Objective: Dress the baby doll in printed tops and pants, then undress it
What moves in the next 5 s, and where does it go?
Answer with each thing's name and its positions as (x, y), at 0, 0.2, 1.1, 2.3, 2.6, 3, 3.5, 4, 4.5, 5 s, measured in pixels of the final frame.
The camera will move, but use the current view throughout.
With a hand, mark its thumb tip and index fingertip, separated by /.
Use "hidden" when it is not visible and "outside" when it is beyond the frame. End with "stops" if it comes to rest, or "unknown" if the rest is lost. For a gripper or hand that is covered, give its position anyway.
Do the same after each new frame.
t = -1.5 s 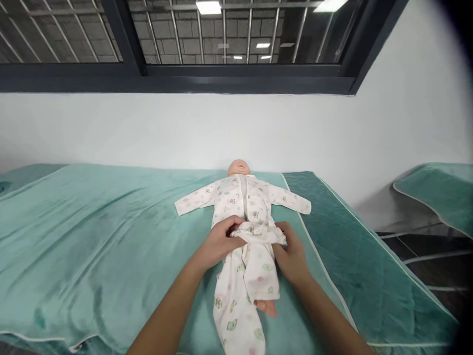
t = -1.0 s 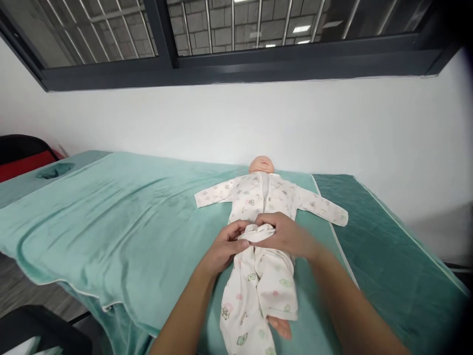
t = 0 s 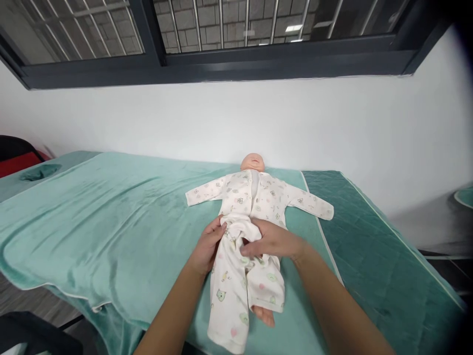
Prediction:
white printed baby pants: (241, 270) (240, 271) (248, 265) (254, 293) (253, 302) (250, 299) (252, 293) (246, 285) (247, 292) (248, 275)
left hand: (229, 225)/(232, 224) (230, 226)/(234, 225) (233, 239)/(239, 219) (237, 300)/(238, 271) (229, 326)/(226, 306) (225, 314)/(224, 307) (233, 292)/(233, 278) (213, 263)/(218, 261) (217, 314)/(219, 305) (235, 274)/(242, 264)
right hand: (243, 256)/(235, 238) (240, 251)/(234, 241) (242, 222)/(236, 217) (251, 251)/(244, 250) (251, 264)/(243, 257) (243, 270)/(244, 261) (244, 272)/(249, 257) (244, 273)/(244, 256) (240, 271)/(241, 255) (242, 241)/(242, 234)

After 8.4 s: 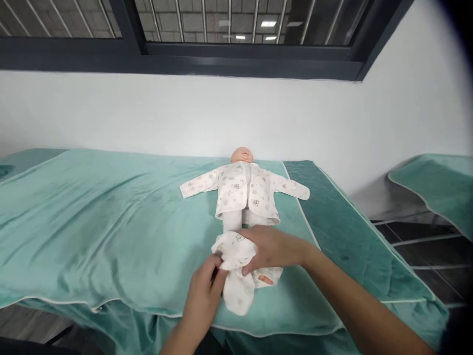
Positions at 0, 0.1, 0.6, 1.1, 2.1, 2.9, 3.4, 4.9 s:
white printed baby pants: (239, 266) (238, 262) (238, 259) (238, 261) (241, 248) (242, 246) (248, 253) (245, 256)
left hand: (226, 264)/(224, 274) (217, 250)/(214, 257) (216, 245)/(216, 230) (232, 278)/(234, 280) (220, 240)/(217, 252) (216, 239)/(217, 237) (213, 226)/(214, 230) (226, 248)/(228, 245)

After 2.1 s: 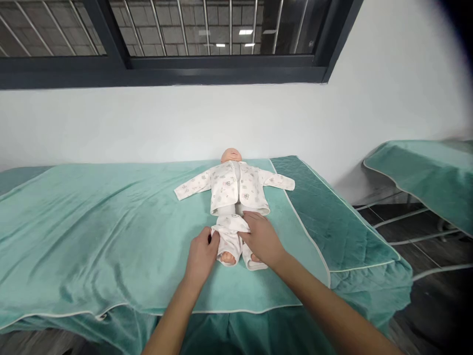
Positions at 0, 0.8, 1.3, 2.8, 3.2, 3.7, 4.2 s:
white printed baby pants: (236, 239) (237, 237) (242, 241) (240, 244) (241, 245) (236, 229) (233, 230)
left hand: (216, 234)/(215, 245) (213, 234)/(214, 233) (209, 222)/(210, 225) (222, 239)/(224, 237) (224, 243)/(221, 245) (210, 201)/(207, 203) (207, 191)/(211, 193)
right hand: (243, 230)/(241, 229) (243, 232)/(242, 227) (258, 222)/(253, 216) (254, 225)/(254, 220) (255, 222)/(261, 223) (252, 184)/(257, 187) (249, 198)/(252, 197)

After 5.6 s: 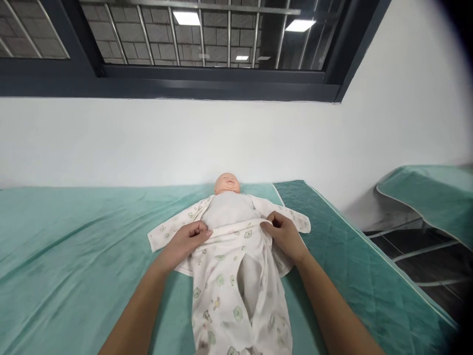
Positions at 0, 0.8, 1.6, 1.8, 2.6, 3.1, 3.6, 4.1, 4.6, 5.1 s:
white printed baby pants: (238, 289) (234, 286) (231, 283) (226, 285) (234, 286) (231, 286) stops
left hand: (212, 230)/(201, 240) (208, 216)/(204, 223) (194, 215)/(190, 218) (204, 216)/(202, 221) (206, 219)/(204, 234) (205, 220)/(202, 234) (209, 230)/(207, 233) (207, 233)/(212, 231) (210, 231)/(215, 227) (208, 232)/(214, 221)
right hand: (262, 223)/(271, 228) (250, 229)/(257, 230) (260, 225)/(278, 232) (250, 226)/(254, 228) (260, 221)/(274, 232) (254, 220)/(266, 231) (259, 247)/(257, 242) (258, 234)/(256, 234) (259, 237)/(256, 228) (258, 234)/(255, 227)

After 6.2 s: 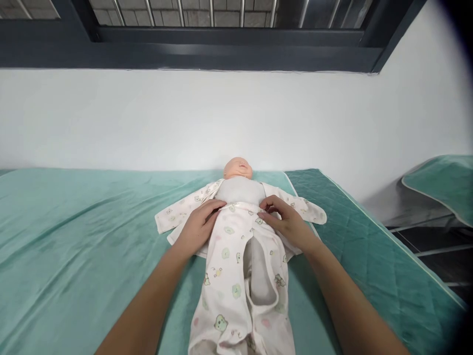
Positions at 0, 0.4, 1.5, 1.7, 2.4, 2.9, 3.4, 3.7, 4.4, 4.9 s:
white printed baby pants: (243, 275) (242, 275) (240, 249) (241, 249) (242, 261) (248, 262) (245, 262) (246, 261) (245, 264) (242, 260)
left hand: (220, 210)/(228, 206) (230, 211)/(227, 211) (222, 179)/(222, 187) (222, 181)/(219, 187) (210, 212)/(214, 214) (216, 225)/(221, 208) (221, 229)/(223, 209) (224, 218)/(225, 211) (220, 230)/(229, 212) (227, 218)/(226, 206)
right hand: (261, 213)/(263, 211) (253, 205)/(264, 210) (252, 186)/(255, 191) (249, 181)/(252, 188) (265, 208)/(268, 215) (267, 208)/(264, 208) (263, 215)/(256, 211) (262, 212)/(256, 205) (265, 214)/(260, 207) (258, 213)/(252, 202)

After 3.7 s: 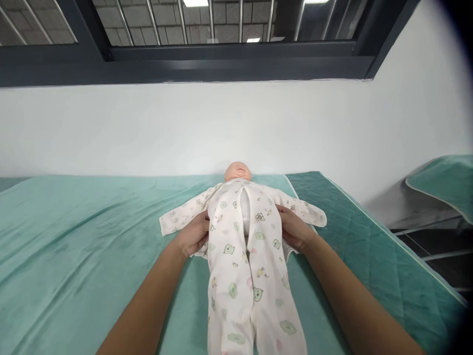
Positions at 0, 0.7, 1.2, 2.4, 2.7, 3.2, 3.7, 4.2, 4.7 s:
left hand: (227, 220)/(228, 214) (223, 232)/(231, 214) (229, 220)/(228, 209) (224, 207)/(229, 205) (220, 205)/(225, 198) (217, 212)/(219, 202) (225, 187)/(225, 191) (224, 186)/(220, 192) (223, 189)/(231, 187)
right hand: (263, 214)/(257, 207) (266, 216)/(261, 210) (259, 215)/(253, 204) (257, 213)/(254, 207) (258, 213)/(254, 206) (268, 205)/(265, 201) (255, 189)/(254, 191) (255, 188)/(258, 194) (258, 190)/(251, 189)

